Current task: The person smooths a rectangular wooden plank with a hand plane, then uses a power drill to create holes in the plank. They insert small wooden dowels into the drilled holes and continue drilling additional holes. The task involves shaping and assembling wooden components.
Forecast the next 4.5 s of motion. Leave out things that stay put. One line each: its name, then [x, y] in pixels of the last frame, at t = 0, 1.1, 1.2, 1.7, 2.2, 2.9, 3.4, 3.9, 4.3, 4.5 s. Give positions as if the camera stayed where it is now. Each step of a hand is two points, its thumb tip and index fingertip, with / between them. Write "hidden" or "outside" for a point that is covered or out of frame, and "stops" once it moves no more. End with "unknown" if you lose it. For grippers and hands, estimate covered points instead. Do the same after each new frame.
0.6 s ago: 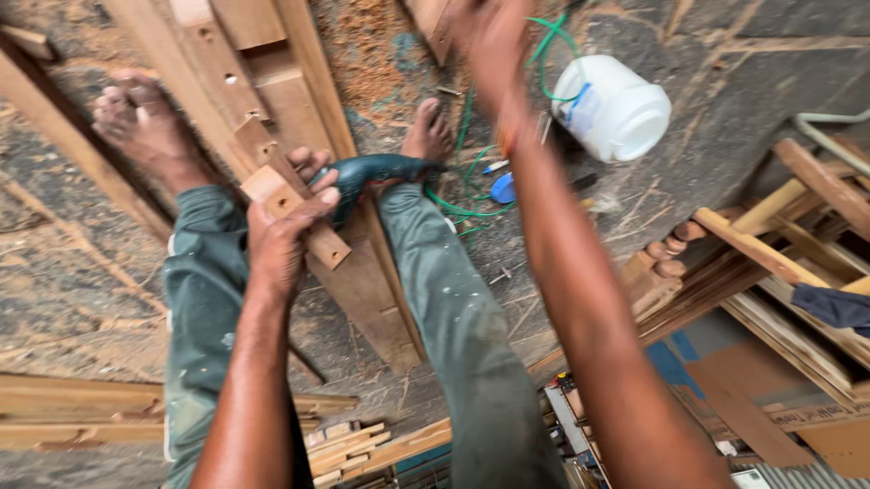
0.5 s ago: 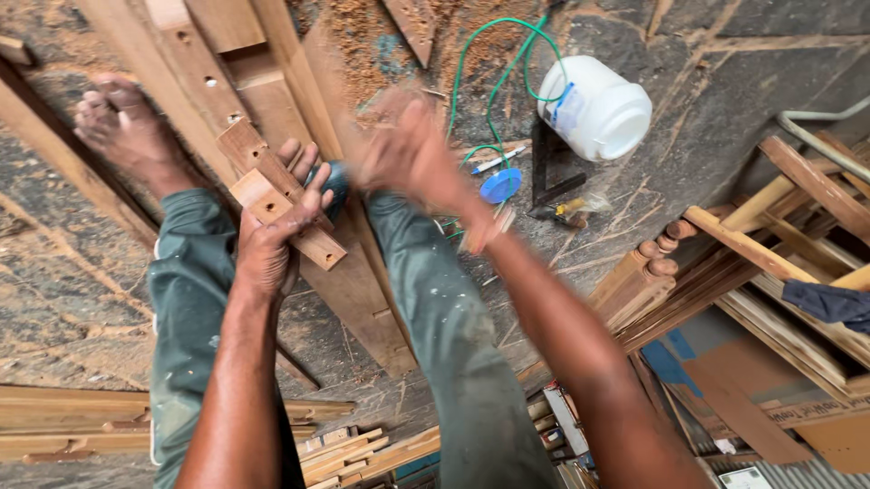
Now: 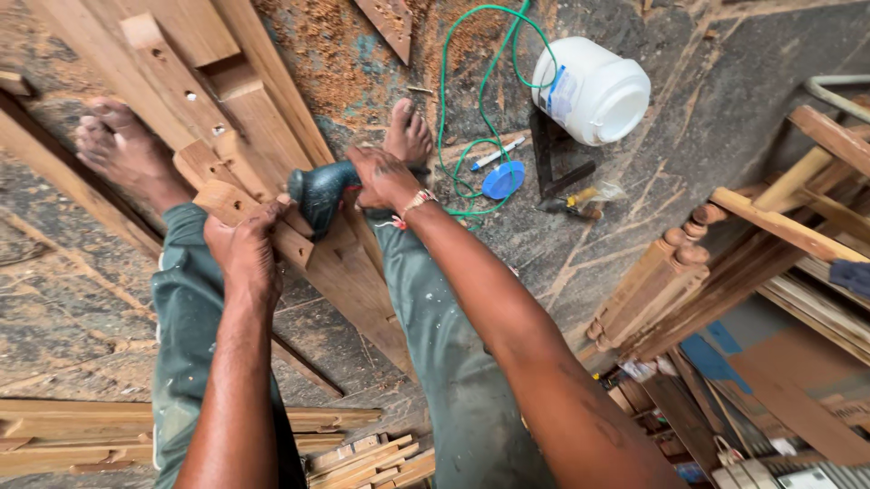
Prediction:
teal power drill with green cord: [326, 190] [365, 285] [363, 295] [344, 312] [327, 314] [323, 335] [354, 309] [386, 282] [370, 336] [314, 388]
bunch of short drilled wooden blocks: [242, 198] [231, 172] [228, 163] [267, 192] [211, 279] [198, 251] [186, 225] stops
small metal screw: hidden hidden hidden hidden hidden hidden hidden hidden [231, 183] [262, 184]
left hand: [277, 202]/[259, 185] [259, 176]/[193, 172] [249, 178]/[187, 173] [252, 186]/[227, 178] [240, 280]/[201, 259] [225, 195]/[198, 179] unknown
right hand: [357, 192]/[352, 151] [387, 301]/[406, 285] [384, 313]/[399, 287] [393, 310]/[404, 292] [373, 290]/[385, 275] [354, 337]/[369, 308] [336, 339]/[352, 326] [352, 338]/[363, 312] [389, 354]/[399, 331] [379, 373]/[389, 352]

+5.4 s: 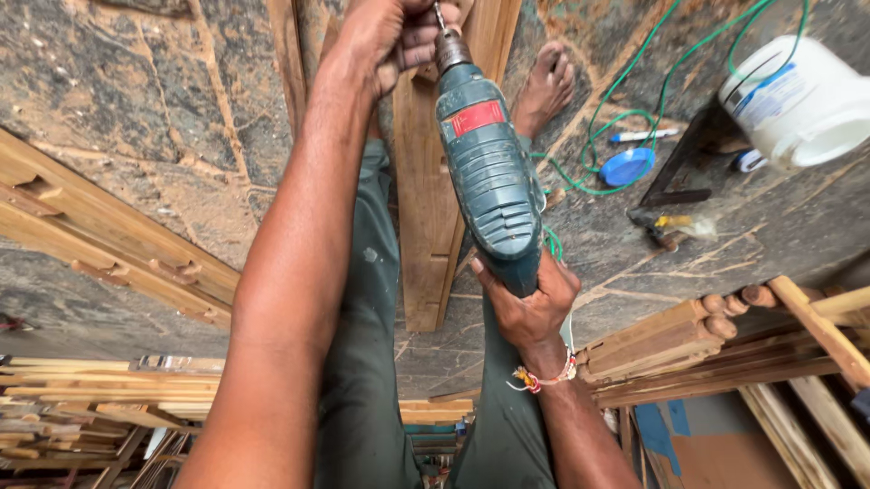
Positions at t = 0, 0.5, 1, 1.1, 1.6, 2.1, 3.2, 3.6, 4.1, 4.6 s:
teal power drill with green cord: [489, 170] [502, 83] [526, 43] [532, 29] outside outside [488, 10] [475, 5] [495, 168] [490, 181]
small metal screw: [439, 15] hidden hidden hidden outside outside hidden hidden hidden hidden
left hand: outside/[438, 5] outside outside/[487, 1] [567, 53]/[536, 39] [549, 5]/outside [529, 6]/outside [523, 45]/[520, 11] [508, 26]/outside [427, 108]/[402, 83] [424, 78]/[387, 48]
right hand: [477, 259]/[500, 245] [478, 191]/[505, 175] [504, 149]/[525, 140] [509, 138]/[535, 137] [513, 124]/[539, 123] [522, 122]/[543, 109] [521, 126]/[535, 99] [510, 123]/[526, 98] [506, 229]/[528, 217] [502, 236]/[519, 224]

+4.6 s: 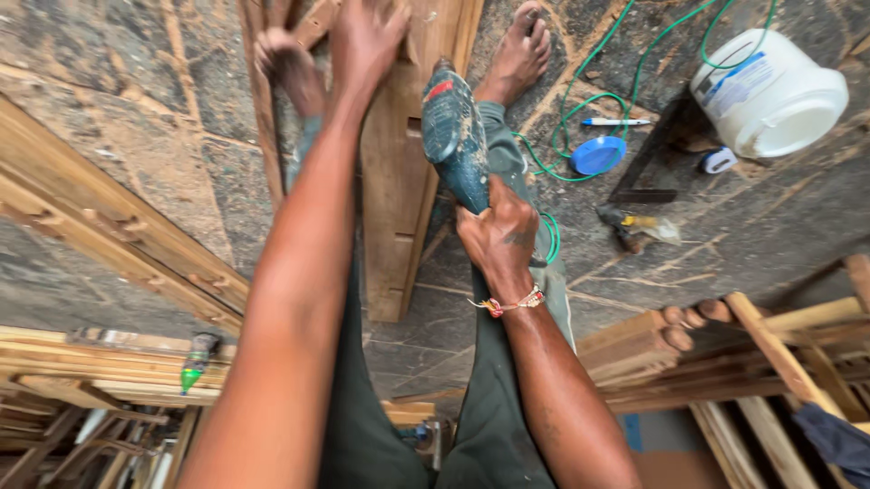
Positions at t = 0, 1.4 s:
teal power drill with green cord: [454, 136] [474, 168]
left hand: [395, 24]/outside [392, 166]/[373, 150]

